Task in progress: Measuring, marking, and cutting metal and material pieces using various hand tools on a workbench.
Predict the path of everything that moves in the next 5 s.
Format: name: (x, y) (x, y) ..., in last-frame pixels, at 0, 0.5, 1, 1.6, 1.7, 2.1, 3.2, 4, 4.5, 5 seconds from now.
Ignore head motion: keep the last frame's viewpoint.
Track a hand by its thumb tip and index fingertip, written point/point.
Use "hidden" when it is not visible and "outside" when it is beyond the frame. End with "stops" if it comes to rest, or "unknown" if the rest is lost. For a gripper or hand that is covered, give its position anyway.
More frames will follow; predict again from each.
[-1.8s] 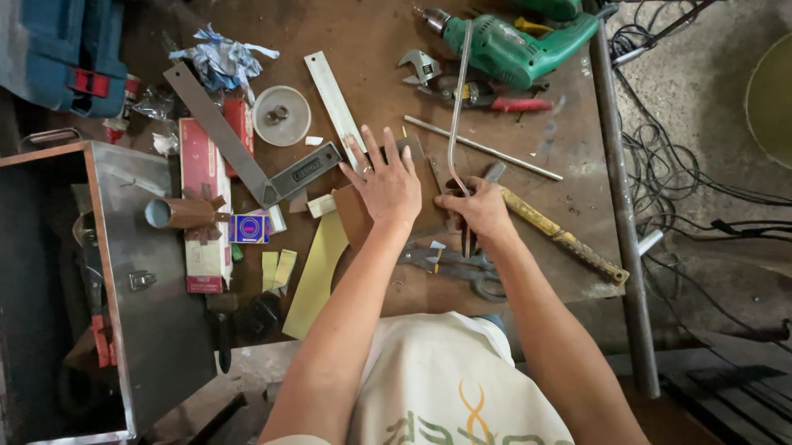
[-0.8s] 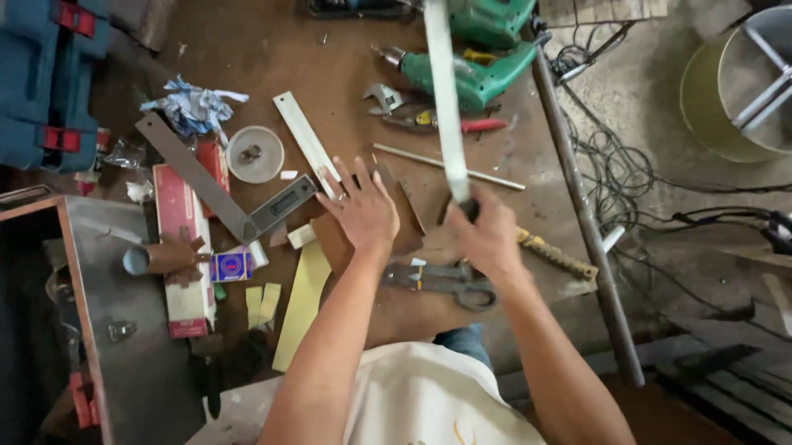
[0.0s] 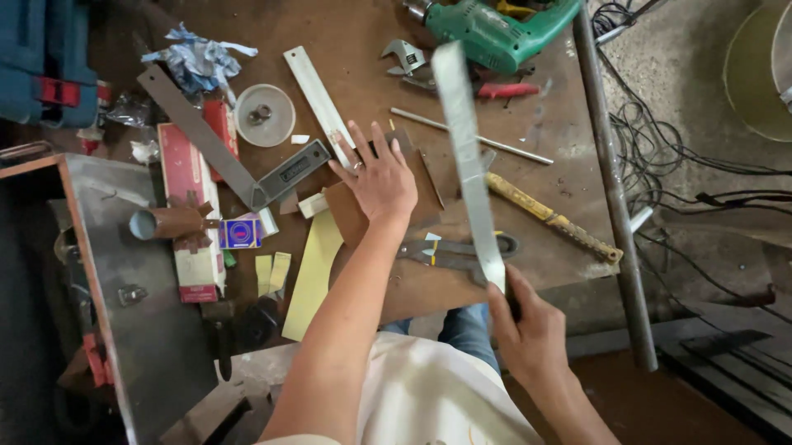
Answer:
long bent flat steel bar: (476, 204) (482, 220) (520, 237) (470, 257) (510, 240) (501, 231) (476, 237) (486, 249) (480, 239) (479, 224)
right hand: (486, 291)/(495, 268) (502, 291)/(500, 282) (516, 296)/(517, 321) (491, 308)/(495, 324) (505, 295)/(509, 321) (500, 289)/(497, 310) (491, 288)/(497, 303) (497, 312)/(500, 311) (497, 293)/(503, 290) (488, 287)/(493, 282)

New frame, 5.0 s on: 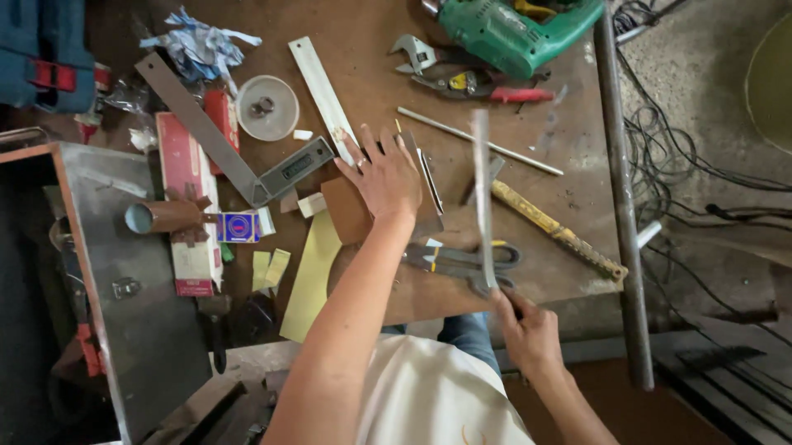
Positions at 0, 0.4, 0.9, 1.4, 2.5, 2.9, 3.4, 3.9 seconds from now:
long bent flat steel bar: (485, 235) (476, 242) (517, 262) (510, 240) (452, 144) (436, 135) (433, 138) (428, 134)
left hand: (401, 145)/(382, 130) (400, 144)/(385, 131) (411, 156)/(374, 143) (427, 235)/(414, 207) (390, 173)/(352, 136) (396, 170)/(337, 103) (397, 179)/(358, 126) (392, 176)/(371, 145)
right hand: (491, 300)/(495, 295) (491, 297)/(494, 295) (533, 305)/(539, 303) (526, 271)/(533, 267) (454, 186)/(462, 181) (438, 181)/(445, 184) (436, 187)/(443, 196) (431, 182)/(439, 190)

